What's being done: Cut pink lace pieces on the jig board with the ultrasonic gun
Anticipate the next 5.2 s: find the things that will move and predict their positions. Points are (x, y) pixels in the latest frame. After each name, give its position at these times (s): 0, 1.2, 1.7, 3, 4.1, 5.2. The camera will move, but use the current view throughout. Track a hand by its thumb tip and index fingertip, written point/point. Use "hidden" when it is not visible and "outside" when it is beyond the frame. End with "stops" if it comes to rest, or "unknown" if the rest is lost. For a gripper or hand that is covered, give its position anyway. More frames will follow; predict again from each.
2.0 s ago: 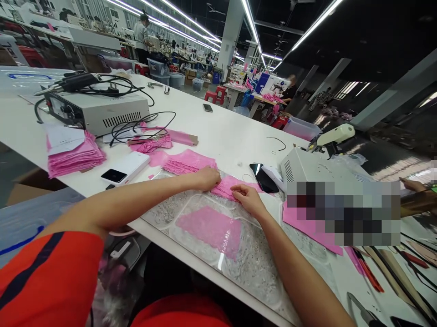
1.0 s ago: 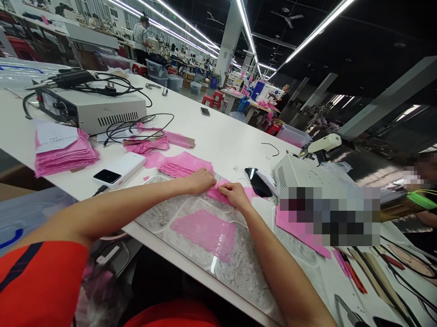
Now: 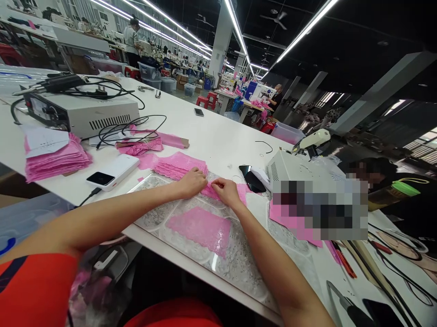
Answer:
pink lace piece: (211, 188) (272, 250) (275, 257) (255, 231) stops
sheer pink mesh piece: hidden hidden hidden (288, 214) (292, 267) (295, 273)
sheer pink mesh piece: hidden hidden hidden (289, 212) (294, 264) (298, 271)
left hand: (204, 184)/(201, 188) (247, 247)/(249, 247) (253, 239)/(250, 245) (281, 212)/(278, 210) (289, 285)/(284, 272) (295, 273)/(292, 279)
right hand: (213, 185)/(211, 186) (302, 273)/(304, 284) (308, 275)/(305, 271) (299, 229)/(294, 227) (309, 286)/(304, 278) (310, 288)/(308, 279)

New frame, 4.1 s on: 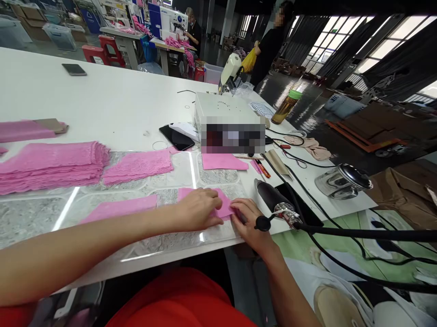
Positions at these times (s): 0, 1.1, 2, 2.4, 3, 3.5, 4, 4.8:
sheer pink mesh piece: (223, 204) (226, 207) (216, 211) (207, 209) (213, 207) stops
sheer pink mesh piece: (221, 203) (225, 205) (208, 207) (160, 202) (134, 220) (129, 222) (130, 223) (121, 228)
left hand: (219, 222)/(215, 213) (224, 208)/(224, 214) (224, 194)/(221, 199) (148, 178)/(139, 184) (90, 217)/(83, 224) (72, 235)/(98, 221) (78, 230)/(87, 233) (64, 241)/(75, 244)
right hand: (234, 212)/(229, 209) (235, 212)/(232, 207) (238, 210)/(232, 206) (229, 211)/(226, 204) (158, 225)/(156, 229) (154, 230)/(151, 234) (154, 229)/(150, 234) (151, 231)/(145, 236)

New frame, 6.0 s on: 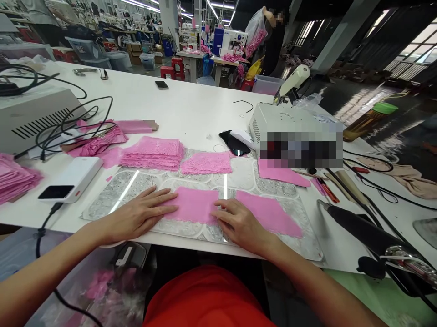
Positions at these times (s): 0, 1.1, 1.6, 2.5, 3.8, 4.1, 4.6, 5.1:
sheer pink mesh piece: (193, 205) (192, 194) stops
black ultrasonic cutting gun: (362, 233) (369, 229) (398, 234) outside outside outside (418, 272) (345, 237)
left hand: (159, 216)/(180, 208) (236, 208)/(255, 206) (234, 208)/(254, 206) (265, 223)/(282, 224) (265, 226)/(282, 219) (241, 212)/(259, 207) (225, 217)/(240, 214) (226, 223)/(239, 218)
right hand: (220, 218)/(212, 217) (344, 235)/(376, 233) (370, 226)/(404, 229) outside/(436, 261) outside/(435, 261) outside/(436, 262) outside/(424, 262) (371, 252)/(330, 221)

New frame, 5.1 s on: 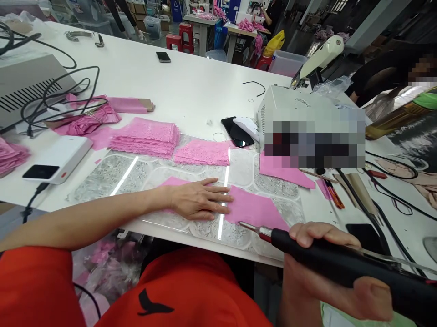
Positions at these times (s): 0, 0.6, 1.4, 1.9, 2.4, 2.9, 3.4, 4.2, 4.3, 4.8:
black ultrasonic cutting gun: (345, 268) (316, 250) (294, 248) (284, 245) (282, 243) (276, 241) (255, 227) (158, 214) (154, 214) (145, 214)
left hand: (215, 220)/(230, 215) (214, 221)/(230, 216) (184, 223)/(200, 218) (187, 232)/(204, 216) (187, 235)/(206, 216) (188, 237)/(206, 216) (139, 206)/(164, 194) (128, 214)/(153, 205) (127, 214)/(153, 203) (125, 214)/(149, 206)
right hand: (372, 287)/(329, 240) (326, 257)/(295, 226) (310, 261)/(278, 227) (295, 254)/(268, 222) (294, 252)/(267, 220) (283, 247)/(259, 223) (276, 235)/(255, 207) (158, 210)/(153, 195) (154, 209)/(149, 194) (142, 210)/(140, 202)

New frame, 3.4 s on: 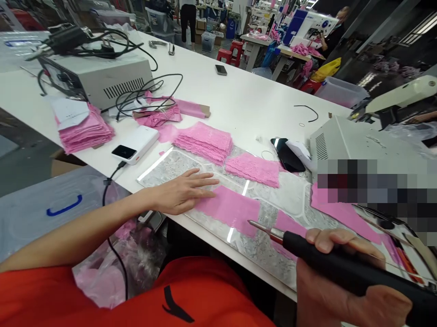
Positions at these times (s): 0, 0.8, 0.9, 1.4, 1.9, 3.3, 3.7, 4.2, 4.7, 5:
black ultrasonic cutting gun: (352, 273) (254, 224) (250, 223) (243, 221) (286, 202) (270, 199) (266, 201) (253, 201) (244, 199) (304, 207)
left hand: (196, 202)/(218, 197) (180, 204)/(203, 203) (180, 205)/(204, 202) (179, 204)/(201, 203) (182, 202)/(200, 200) (183, 204)/(196, 202) (181, 204)/(194, 203) (180, 203)/(195, 203) (181, 203)/(194, 203) (179, 198)/(194, 198)
right hand: (396, 297)/(351, 250) (253, 220)/(242, 202) (249, 218)/(238, 200) (236, 215)/(230, 205) (281, 192)/(275, 183) (265, 190)/(258, 184) (259, 192)/(252, 185) (247, 193)/(240, 184) (236, 191)/(231, 184) (302, 196)/(289, 186)

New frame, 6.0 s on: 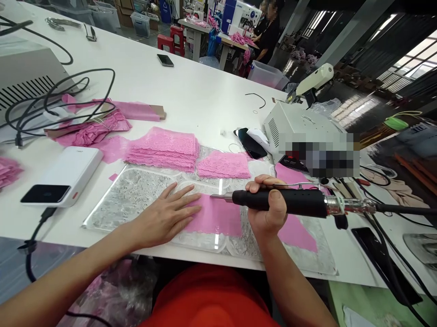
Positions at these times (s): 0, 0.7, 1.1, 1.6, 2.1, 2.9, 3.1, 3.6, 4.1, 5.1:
black ultrasonic cutting gun: (281, 201) (303, 205) (299, 205) (297, 204) (324, 208) (330, 211) (334, 216) (331, 215) (342, 221) (386, 220)
right hand: (271, 190)/(266, 186) (294, 194)/(286, 190) (287, 194)/(281, 190) (283, 193)/(279, 190) (314, 195)/(307, 191) (317, 199)/(311, 195) (323, 207)/(314, 201) (316, 205)/(309, 202) (332, 215)/(317, 209) (376, 210)/(357, 202)

